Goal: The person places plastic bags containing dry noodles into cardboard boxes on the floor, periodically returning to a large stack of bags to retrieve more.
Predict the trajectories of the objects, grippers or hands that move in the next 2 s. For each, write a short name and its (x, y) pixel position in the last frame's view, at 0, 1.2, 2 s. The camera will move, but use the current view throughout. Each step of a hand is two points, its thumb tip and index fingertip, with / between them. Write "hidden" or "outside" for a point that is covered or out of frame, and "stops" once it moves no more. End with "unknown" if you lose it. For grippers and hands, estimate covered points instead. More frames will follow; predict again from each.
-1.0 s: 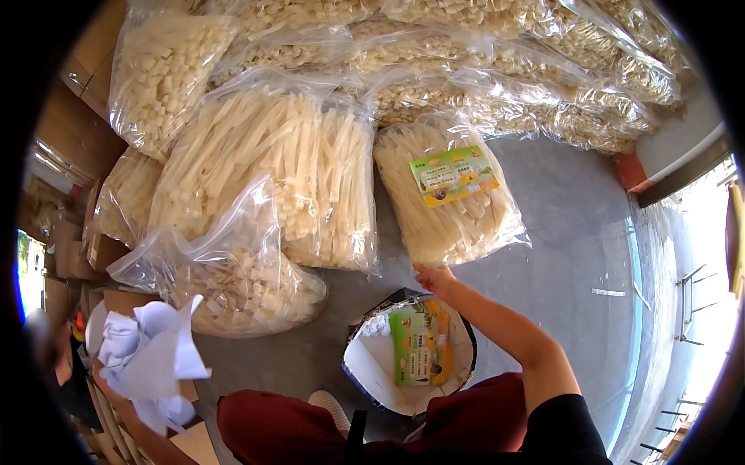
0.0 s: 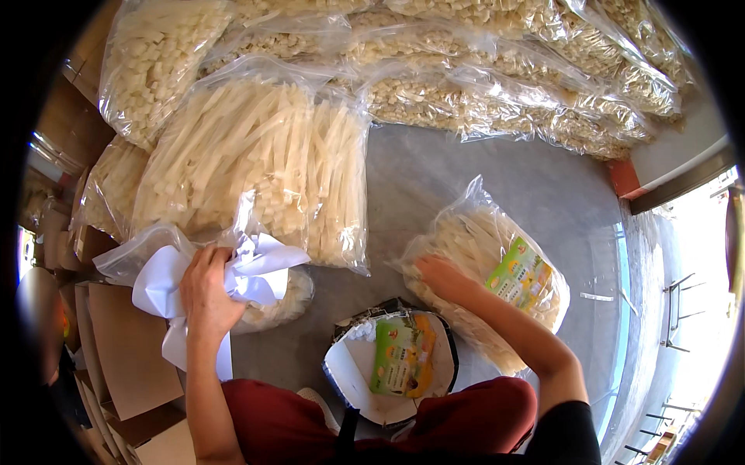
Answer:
labeled clear bag of long noodles: (489, 279) (603, 379) outside
clear bag of dry noodles: (254, 293) (208, 374) hidden
bunch of white backing papers: (215, 291) (189, 460) hidden
left hand: (238, 284)/(230, 257) (170, 433)/(174, 431) unknown
right hand: (424, 280)/(419, 267) (647, 370)/(646, 374) outside

